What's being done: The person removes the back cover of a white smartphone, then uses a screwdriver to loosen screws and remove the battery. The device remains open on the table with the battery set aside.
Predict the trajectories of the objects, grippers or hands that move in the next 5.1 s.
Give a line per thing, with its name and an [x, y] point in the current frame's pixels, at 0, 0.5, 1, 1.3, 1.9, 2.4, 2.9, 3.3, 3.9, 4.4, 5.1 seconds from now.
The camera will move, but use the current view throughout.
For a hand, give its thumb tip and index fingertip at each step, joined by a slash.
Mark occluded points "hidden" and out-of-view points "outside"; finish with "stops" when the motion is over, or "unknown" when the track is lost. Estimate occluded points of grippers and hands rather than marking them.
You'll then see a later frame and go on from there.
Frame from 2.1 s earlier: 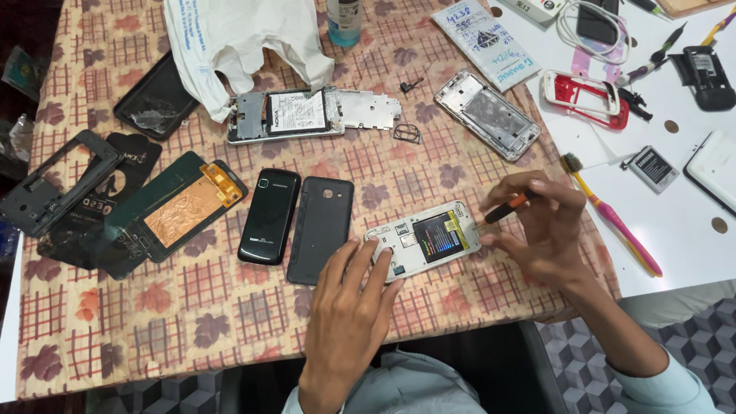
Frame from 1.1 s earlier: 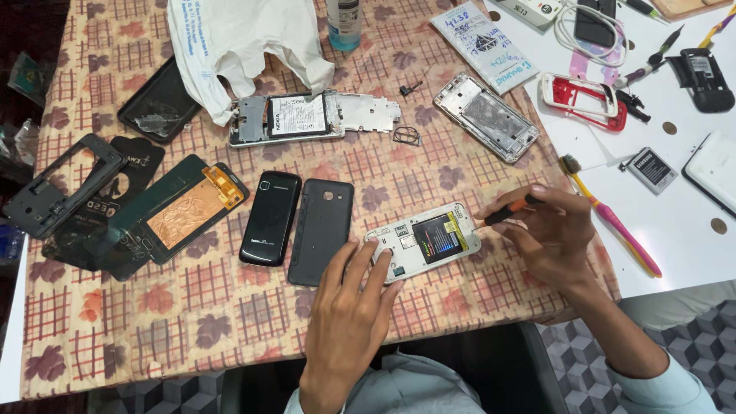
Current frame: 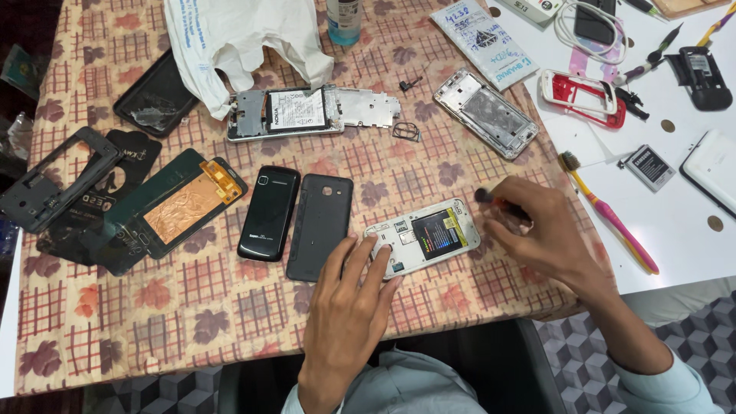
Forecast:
orange and black screwdriver: [504, 205] [482, 221] [471, 226] [481, 218] [357, 212] [392, 192] [540, 220] [529, 225] [520, 232] [505, 232] [506, 226]
left hand: [393, 283]/[382, 252] [392, 285]/[382, 251] [393, 283]/[382, 250] [393, 283]/[383, 249] [398, 291]/[393, 275] [392, 290]/[384, 271] [398, 289]/[384, 253] stops
right hand: [485, 221]/[494, 207] [478, 231]/[475, 222] [469, 238]/[480, 225] [479, 227]/[482, 219] [354, 223]/[360, 214] [383, 209]/[380, 194] [532, 229]/[565, 183] [525, 228]/[567, 211] [513, 238]/[553, 220] [493, 243]/[517, 224] [483, 249]/[527, 211]

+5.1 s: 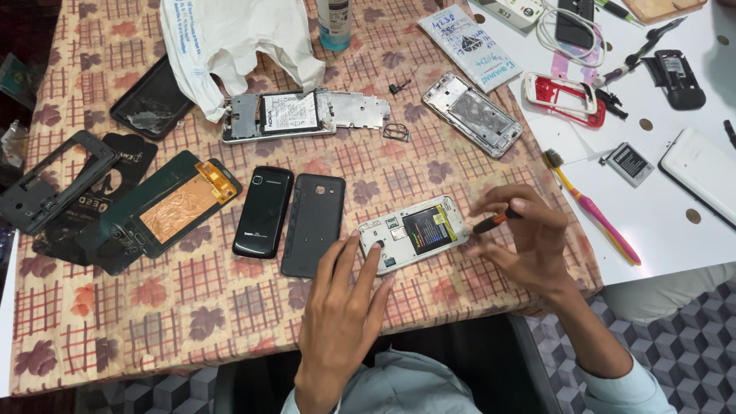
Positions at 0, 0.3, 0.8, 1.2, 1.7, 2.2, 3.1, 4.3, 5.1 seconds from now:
orange and black screwdriver: [492, 221] [495, 220] [495, 217] [497, 217] [497, 219] [493, 221] [499, 215] [498, 214] [521, 199]
right hand: [472, 244]/[511, 205] [484, 242]/[512, 209] [474, 245]/[519, 203] [476, 234]/[523, 196] [485, 236]/[519, 201] [475, 251]/[519, 209] [485, 232]/[521, 193] [477, 229]/[518, 190] [499, 212]/[558, 164]

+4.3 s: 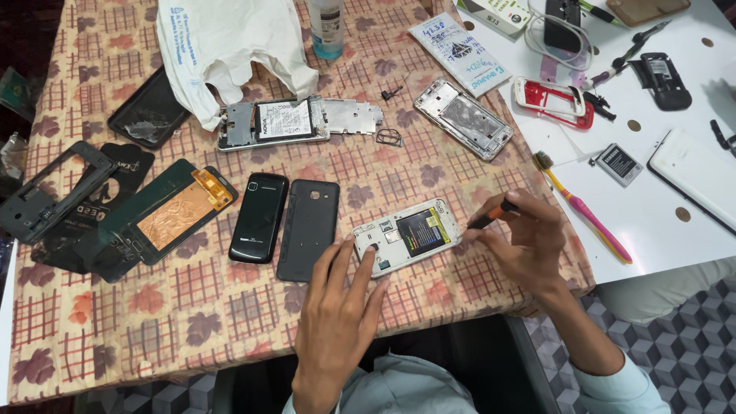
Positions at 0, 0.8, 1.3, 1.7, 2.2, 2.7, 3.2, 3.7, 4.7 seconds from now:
orange and black screwdriver: [489, 215] [511, 200] [415, 218] [498, 192] [543, 202] [538, 206] [414, 253] [395, 262] [397, 264]
left hand: [383, 287]/[367, 254] [381, 285]/[370, 251] [377, 277]/[366, 257] [303, 262]/[305, 245] [293, 254]/[296, 237] [290, 250]/[291, 233] [370, 309]/[364, 290] [367, 304]/[359, 289] [367, 304]/[360, 284]
right hand: [469, 230]/[507, 191] [490, 213]/[545, 166] [402, 239]/[444, 172] [478, 206]/[543, 162] [517, 213]/[583, 183] [512, 217]/[576, 188] [408, 265]/[433, 228] [396, 276]/[408, 242] [399, 273]/[415, 243]

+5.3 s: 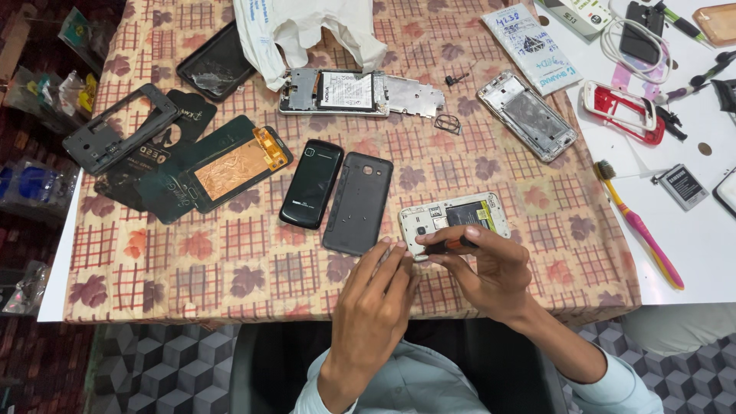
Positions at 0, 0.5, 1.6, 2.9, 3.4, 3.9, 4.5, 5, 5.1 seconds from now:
orange and black screwdriver: [446, 245] [434, 252] [440, 243] [464, 242] [541, 222] [525, 199] [427, 181] stops
left hand: [409, 281]/[405, 259] [406, 283]/[405, 258] [412, 280]/[406, 255] [400, 275]/[406, 257] [343, 241]/[353, 214] [360, 239]/[362, 222] [434, 285]/[429, 262] stops
right hand: [442, 256]/[465, 229] [424, 270]/[447, 246] [425, 269]/[455, 232] [453, 254]/[503, 217] [518, 230]/[591, 207] [505, 215]/[562, 169] [423, 196]/[444, 148] stops

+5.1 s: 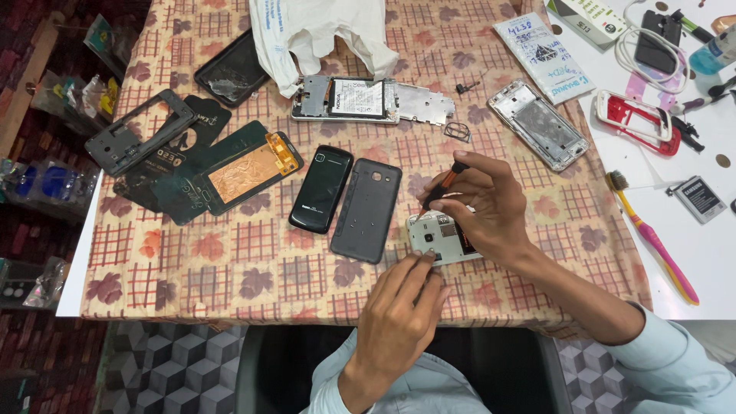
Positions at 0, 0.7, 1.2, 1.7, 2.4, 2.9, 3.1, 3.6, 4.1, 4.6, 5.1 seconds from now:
orange and black screwdriver: [440, 187] [437, 191] [438, 189] [438, 191] [431, 205] [434, 199] [438, 198] [432, 199] [434, 199] [447, 191] [438, 196]
left hand: [444, 291]/[436, 275] [443, 291]/[436, 275] [442, 291]/[435, 275] [443, 293]/[436, 277] [438, 292]/[436, 275] [441, 291]/[436, 276] [441, 291]/[436, 275] [440, 289]/[435, 276] [440, 290]/[435, 277] [422, 280]/[420, 262] [393, 250]/[389, 236]
right hand: [437, 203]/[459, 158] [434, 206]/[452, 163] [434, 205]/[454, 162] [435, 206]/[451, 164] [423, 230]/[440, 192] [436, 213]/[450, 184] [440, 211]/[458, 182] [432, 214]/[446, 182] [432, 215]/[446, 182] [443, 206]/[471, 166] [427, 220]/[462, 155]

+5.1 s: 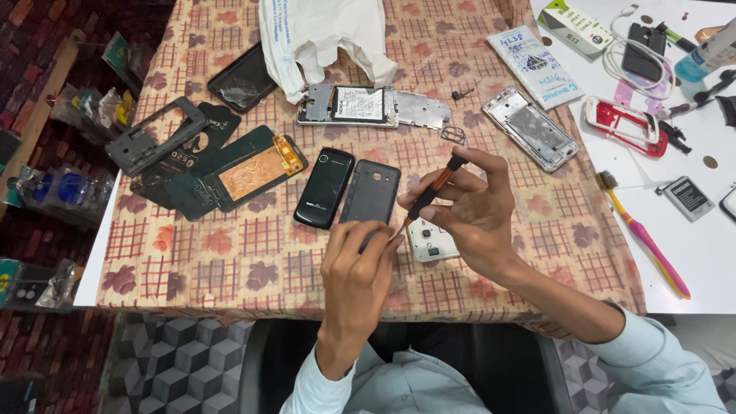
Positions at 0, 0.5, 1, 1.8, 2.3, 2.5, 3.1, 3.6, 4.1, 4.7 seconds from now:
white smartphone without back cover: [458, 229] [458, 229] [458, 229] [462, 228] [470, 236] [467, 242] [439, 239] [423, 250] [431, 258] [418, 251]
orange and black screwdriver: [432, 190] [537, 171] [593, 191] [547, 203] [551, 220] [541, 228] [511, 277] [531, 289] [469, 283] [466, 323]
left hand: [392, 242]/[388, 229] [370, 225]/[368, 217] [387, 237]/[384, 223] [439, 258]/[429, 211] [438, 262]/[442, 204] [443, 256]/[433, 203] [414, 244]/[434, 238] [382, 241]/[443, 223] [393, 247]/[443, 234] [379, 242]/[439, 233]
right hand: [423, 213]/[454, 151] [515, 189]/[580, 146] [567, 204]/[638, 172] [538, 229]/[554, 176] [518, 237]/[531, 192] [505, 239]/[521, 228] [479, 280]/[494, 268] [477, 289]/[495, 263] [436, 306]/[444, 251] [446, 311]/[437, 281]

